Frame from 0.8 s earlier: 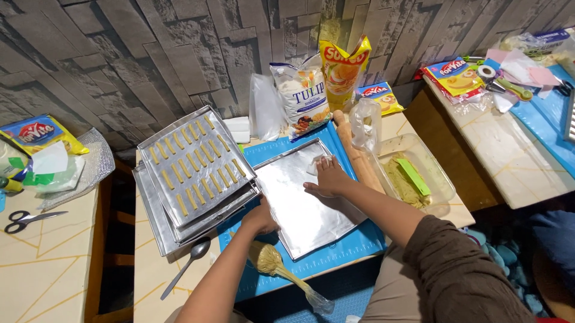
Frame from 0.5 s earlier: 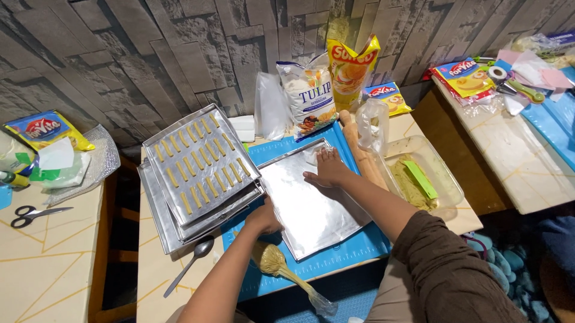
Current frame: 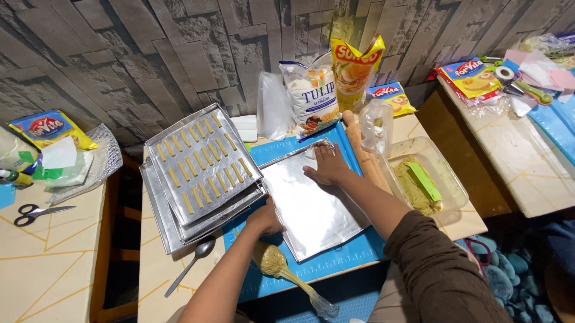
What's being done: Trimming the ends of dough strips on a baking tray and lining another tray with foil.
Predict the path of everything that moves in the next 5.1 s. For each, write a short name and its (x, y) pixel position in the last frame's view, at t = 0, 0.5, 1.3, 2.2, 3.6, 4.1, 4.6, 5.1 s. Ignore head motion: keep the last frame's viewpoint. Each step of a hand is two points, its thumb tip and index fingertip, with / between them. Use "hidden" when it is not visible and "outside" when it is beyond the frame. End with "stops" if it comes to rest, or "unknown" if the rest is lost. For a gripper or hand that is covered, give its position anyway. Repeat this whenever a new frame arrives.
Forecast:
white grease-stained tissue: (314, 152) (303, 165) (311, 206) (302, 214) (309, 190) (304, 192) stops
left hand: (284, 231)/(269, 202) (287, 230)/(269, 203) (287, 231)/(269, 203) (288, 226)/(270, 196) (288, 194)/(293, 191) (288, 193)/(287, 187) (280, 191)/(278, 190) (288, 199)/(279, 188)
right hand: (299, 168)/(315, 149) (287, 192)/(301, 168) (307, 234)/(309, 205) (306, 225)/(303, 215) (322, 187)/(318, 187) (319, 192)/(313, 190) (318, 181)/(314, 181) (315, 189)/(312, 183)

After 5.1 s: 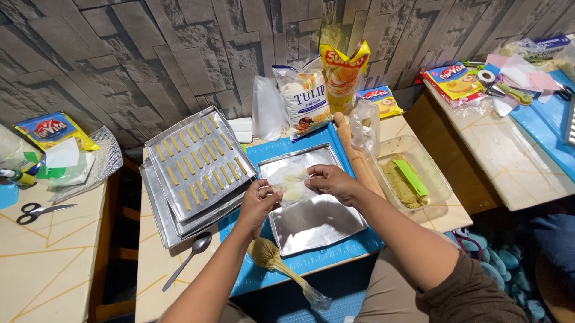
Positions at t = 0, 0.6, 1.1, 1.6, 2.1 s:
white grease-stained tissue: (292, 186) (298, 192) (296, 193) (301, 201) (301, 201)
left hand: (281, 193)/(272, 184) (278, 199)/(288, 199) (283, 203)/(285, 198) (279, 213)/(278, 204) (290, 195)/(287, 179)
right hand: (306, 183)/(303, 178) (314, 182)/(306, 182) (305, 191)/(303, 181) (315, 191)/(315, 182) (294, 183)/(284, 177)

